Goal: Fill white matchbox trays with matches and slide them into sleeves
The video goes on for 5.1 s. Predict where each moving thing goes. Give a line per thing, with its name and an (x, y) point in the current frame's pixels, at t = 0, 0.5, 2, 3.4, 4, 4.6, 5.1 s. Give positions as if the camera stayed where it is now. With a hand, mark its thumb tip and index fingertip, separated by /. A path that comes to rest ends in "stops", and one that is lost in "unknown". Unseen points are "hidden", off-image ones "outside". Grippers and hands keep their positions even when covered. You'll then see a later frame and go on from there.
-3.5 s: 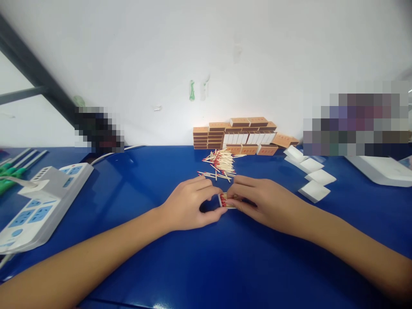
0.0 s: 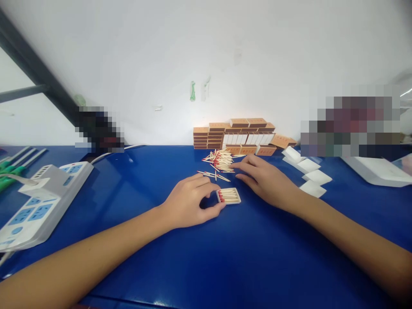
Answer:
red-tipped wooden match: (223, 178) (223, 178) (234, 181) (233, 182) (228, 196) hidden hidden
right hand: (238, 175)/(231, 171) (235, 178)/(236, 178) (243, 179)/(249, 185) (240, 180)/(246, 186) (227, 197)/(233, 201) (240, 176)/(241, 177) (233, 180)/(239, 184)

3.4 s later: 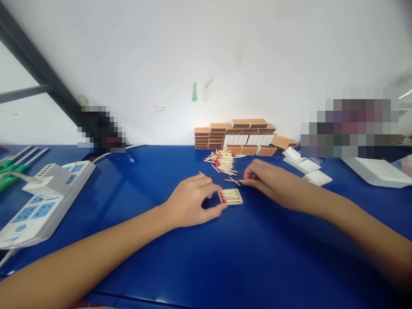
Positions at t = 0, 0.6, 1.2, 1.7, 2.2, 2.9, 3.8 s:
red-tipped wooden match: (235, 181) (230, 195) hidden hidden hidden hidden hidden
red-tipped wooden match: (230, 180) (230, 180) (230, 180) (232, 181) (235, 185) (231, 194) hidden
right hand: (242, 180)/(248, 185) (229, 196)/(235, 200) (242, 175)/(243, 177) (235, 180)/(241, 184) (239, 183)/(243, 188) (230, 198)/(232, 201) (237, 182)/(239, 186)

